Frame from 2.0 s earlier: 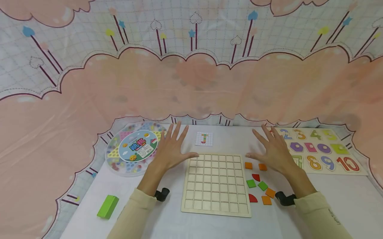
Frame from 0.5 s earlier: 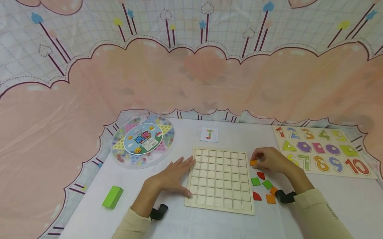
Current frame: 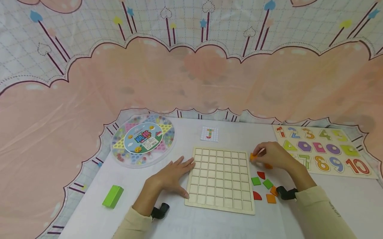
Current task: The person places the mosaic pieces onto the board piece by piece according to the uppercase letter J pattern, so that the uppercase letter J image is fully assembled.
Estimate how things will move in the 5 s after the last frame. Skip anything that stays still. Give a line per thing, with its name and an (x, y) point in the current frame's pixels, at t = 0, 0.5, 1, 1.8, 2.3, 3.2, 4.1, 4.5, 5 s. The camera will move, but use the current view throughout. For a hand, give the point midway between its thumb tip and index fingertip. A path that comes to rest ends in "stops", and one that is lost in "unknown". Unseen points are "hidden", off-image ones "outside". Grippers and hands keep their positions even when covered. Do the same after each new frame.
orange square tile: (253, 157) (247, 154) (224, 153) (213, 156) stops
right hand: (248, 159) (242, 155) (219, 154) (209, 158) (209, 158) (224, 151) (263, 168) (267, 185) (264, 188)

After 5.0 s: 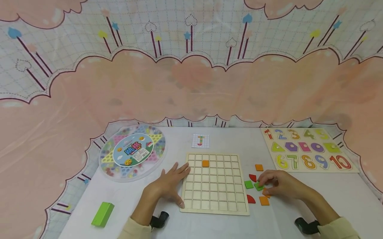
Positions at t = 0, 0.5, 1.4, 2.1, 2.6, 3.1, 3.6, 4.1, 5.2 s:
green square tile: (259, 187) (258, 188) (260, 182) (251, 167) (236, 163) (221, 159) (213, 163) stops
right hand: (256, 189) (253, 188) (257, 181) (246, 167) (231, 163) (217, 159) (209, 162) stops

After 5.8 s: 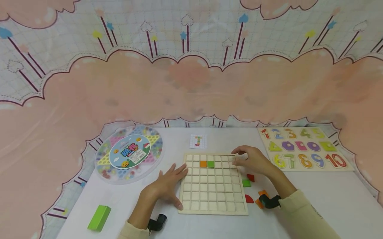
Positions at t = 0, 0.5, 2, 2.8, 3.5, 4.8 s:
orange square tile: (256, 166) (256, 166) (258, 166) (245, 160) (219, 161) (217, 164)
right hand: (228, 157) (248, 158) (250, 168) (238, 161) (214, 162) (214, 165)

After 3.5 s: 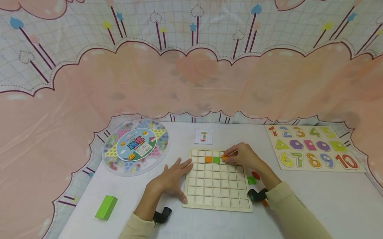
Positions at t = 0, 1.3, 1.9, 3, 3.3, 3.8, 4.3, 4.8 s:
orange square tile: (269, 192) (269, 192) (269, 192) (269, 192) (269, 192) (269, 192) (269, 193) (266, 181)
right hand: (220, 158) (219, 161) (220, 161) (260, 175) (262, 183) (263, 193) (264, 194) (260, 182)

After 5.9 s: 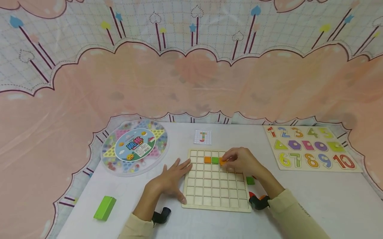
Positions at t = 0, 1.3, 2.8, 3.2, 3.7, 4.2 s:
orange square tile: (223, 163) (215, 167) stops
right hand: (218, 164) (211, 168) (238, 162) (244, 175) (244, 182) (244, 184)

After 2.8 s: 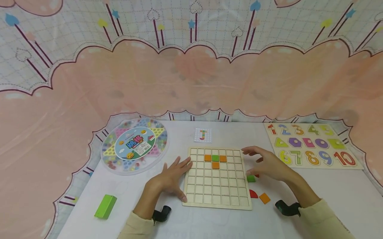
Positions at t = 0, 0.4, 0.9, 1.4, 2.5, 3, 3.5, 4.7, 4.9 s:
green square tile: (251, 179) (251, 179) (251, 178) (251, 178) (250, 174) (233, 168) (220, 169) (215, 173) (215, 173)
right hand: (238, 160) (245, 173) (245, 180) (245, 181) (244, 175) (228, 169) (215, 169) (211, 175) (212, 176)

